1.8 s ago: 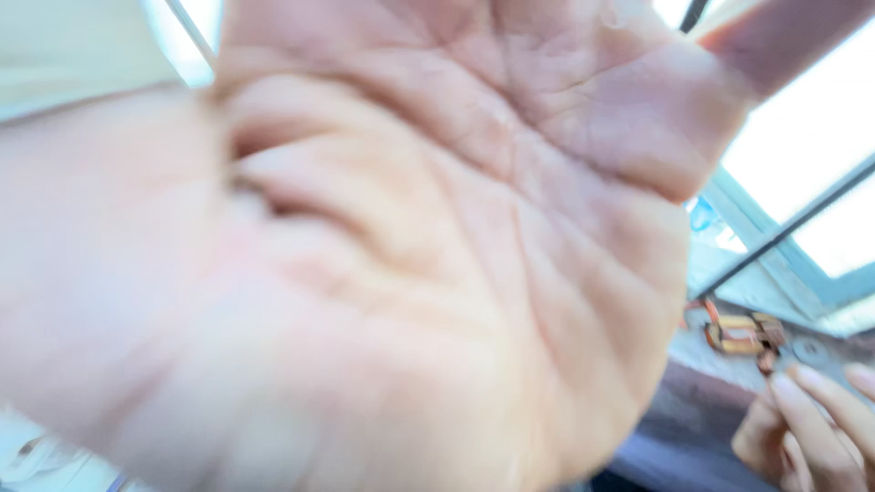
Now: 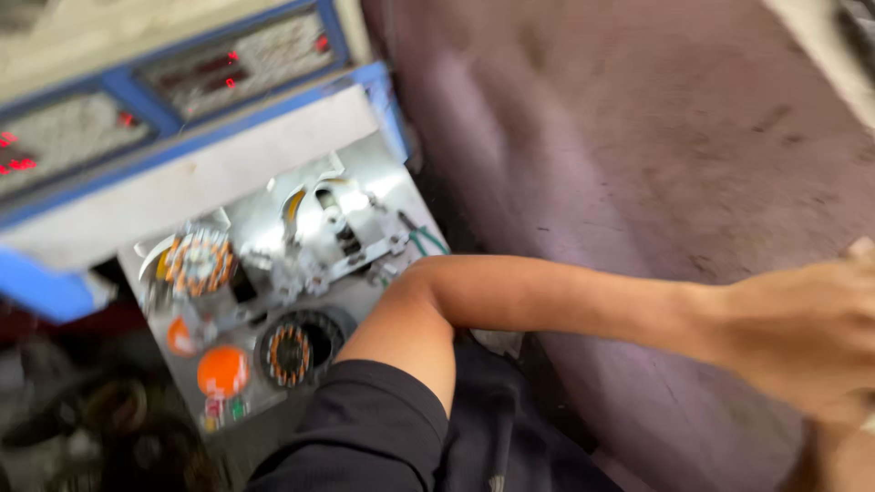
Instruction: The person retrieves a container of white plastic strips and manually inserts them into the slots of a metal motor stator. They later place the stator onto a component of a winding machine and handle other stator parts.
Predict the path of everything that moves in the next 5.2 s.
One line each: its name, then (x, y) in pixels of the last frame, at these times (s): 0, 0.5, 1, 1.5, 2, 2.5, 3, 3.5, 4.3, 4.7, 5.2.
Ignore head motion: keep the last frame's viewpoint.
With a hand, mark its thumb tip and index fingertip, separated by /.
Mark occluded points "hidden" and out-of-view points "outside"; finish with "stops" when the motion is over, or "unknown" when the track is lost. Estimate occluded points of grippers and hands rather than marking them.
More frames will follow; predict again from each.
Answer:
copper-wound stator with shaft: (288, 355) (288, 355) (298, 339) (306, 341) (259, 373) hidden hidden hidden hidden hidden (277, 356)
left hand: outside (320, 371)/(297, 351) (281, 371)/(266, 339) (295, 361)/(293, 344) (212, 447)/(204, 447) outside outside outside outside outside outside
right hand: (739, 247)/(754, 236) (389, 360)/(377, 349) (320, 374)/(327, 328) (302, 379)/(314, 336) (250, 366)/(240, 350) outside outside outside outside outside outside

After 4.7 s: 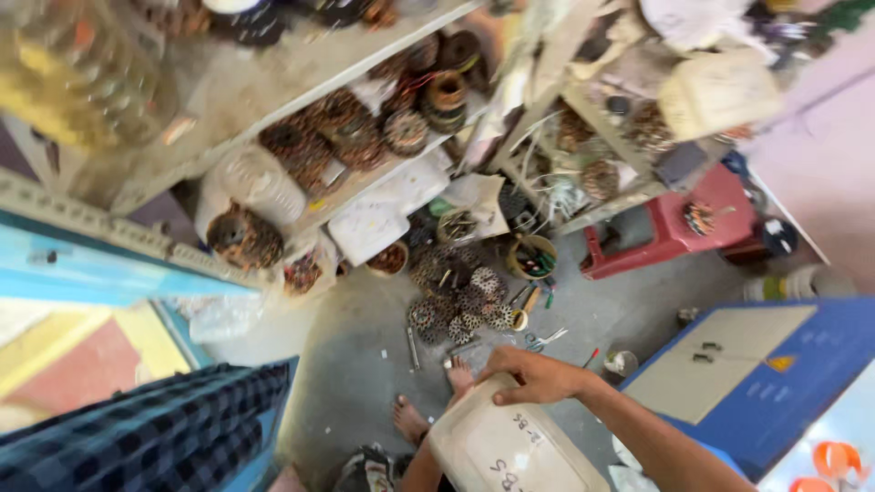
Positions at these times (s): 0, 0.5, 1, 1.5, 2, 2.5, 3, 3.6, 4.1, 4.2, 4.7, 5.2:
translucent container of white strips: (513, 446) (592, 488) outside outside outside outside outside outside stops
translucent lid marked 12-BS: (513, 444) (573, 478) (653, 484) outside outside outside outside hidden hidden hidden hidden hidden
left hand: (484, 398)/(489, 387) (615, 362)/(628, 368) (743, 393)/(732, 398) outside outside outside outside outside outside outside outside outside
right hand: (498, 401)/(481, 379) (621, 394)/(636, 382) (788, 409)/(775, 420) outside outside outside outside outside outside outside outside outside

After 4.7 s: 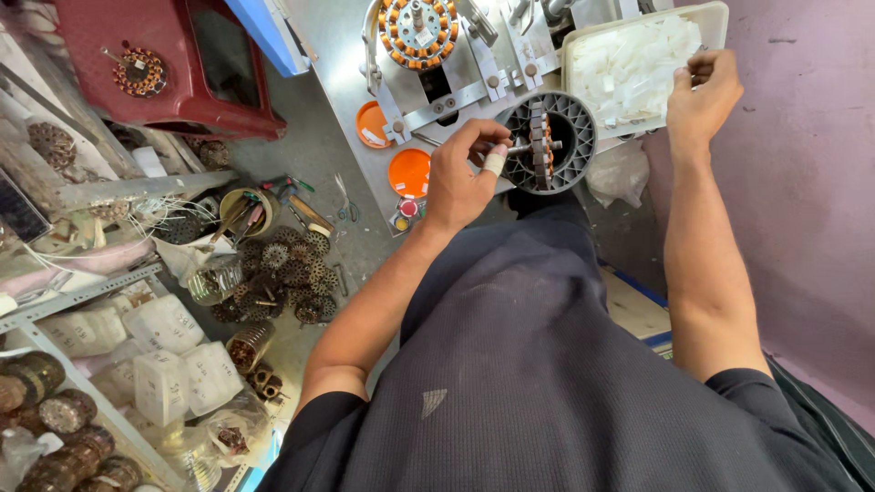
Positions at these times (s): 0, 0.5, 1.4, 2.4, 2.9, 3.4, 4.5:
copper-wound stator with shaft: (541, 145) (552, 128) (552, 128) (552, 128) (552, 128) (553, 131) (539, 141)
white plastic strip: (688, 74) (640, 111) (562, 154) (559, 171) (555, 189) (551, 164) (546, 160)
left hand: (501, 147)/(503, 135) (570, 140)/(583, 114) (553, 164)/(548, 144) (550, 169)/(548, 158) (544, 197)/(544, 188) (536, 183)/(536, 167) (531, 173)/(526, 156)
right hand: (678, 67)/(689, 54) (653, 106)/(663, 94) (568, 152)/(572, 145) (568, 174)/(574, 167) (556, 197)/(565, 190) (557, 171)/(561, 153) (552, 166)/(556, 141)

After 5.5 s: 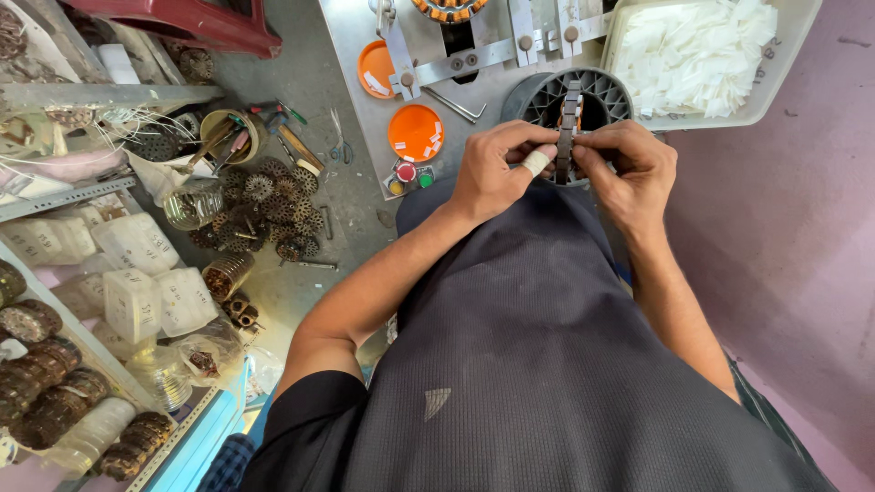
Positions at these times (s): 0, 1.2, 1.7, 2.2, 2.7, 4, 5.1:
copper-wound stator with shaft: (567, 128) (565, 128) (557, 129) (553, 120) (551, 116) (578, 141) (575, 100)
white plastic strip: hidden hidden hidden hidden hidden (693, 63) (619, 150)
left hand: (550, 149)/(556, 138) (559, 152)/(557, 142) (565, 176)/(559, 146) (567, 169)/(557, 144) (568, 168)/(557, 139) (562, 120)/(569, 102) (604, 154)/(611, 143)
right hand: (577, 146)/(580, 138) (588, 145)/(590, 140) (585, 166)/(591, 148) (580, 159)/(581, 145) (576, 154)/(586, 131) (693, 66)/(699, 61) (630, 150)/(636, 147)

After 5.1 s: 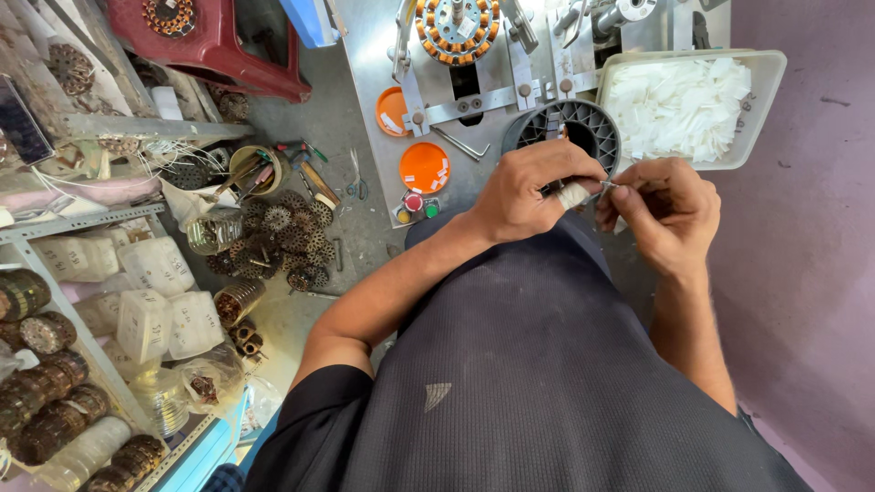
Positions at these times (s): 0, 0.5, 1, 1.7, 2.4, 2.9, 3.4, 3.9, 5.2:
copper-wound stator with shaft: (556, 130) (556, 130) (556, 130) (561, 155) (552, 135) (550, 141) (553, 135) (550, 145) (546, 142)
white plastic strip: (607, 183) (597, 184) (574, 180) (571, 160) (565, 155) (574, 152) (560, 152) (568, 158) (567, 157)
left hand: (593, 186)/(598, 175) (584, 197)/(586, 186) (561, 195)/(570, 178) (573, 208)/(574, 119) (565, 188)/(545, 129) (559, 186)/(546, 153) (555, 181)/(549, 156) (544, 165)/(548, 154) (544, 165)/(550, 152)
right hand: (618, 184)/(624, 182) (604, 190)/(604, 185) (580, 186)/(586, 166) (582, 159)/(577, 148) (578, 160)/(571, 146) (582, 154)/(581, 141) (573, 153)/(573, 145) (578, 159)/(581, 153) (585, 160)/(586, 154)

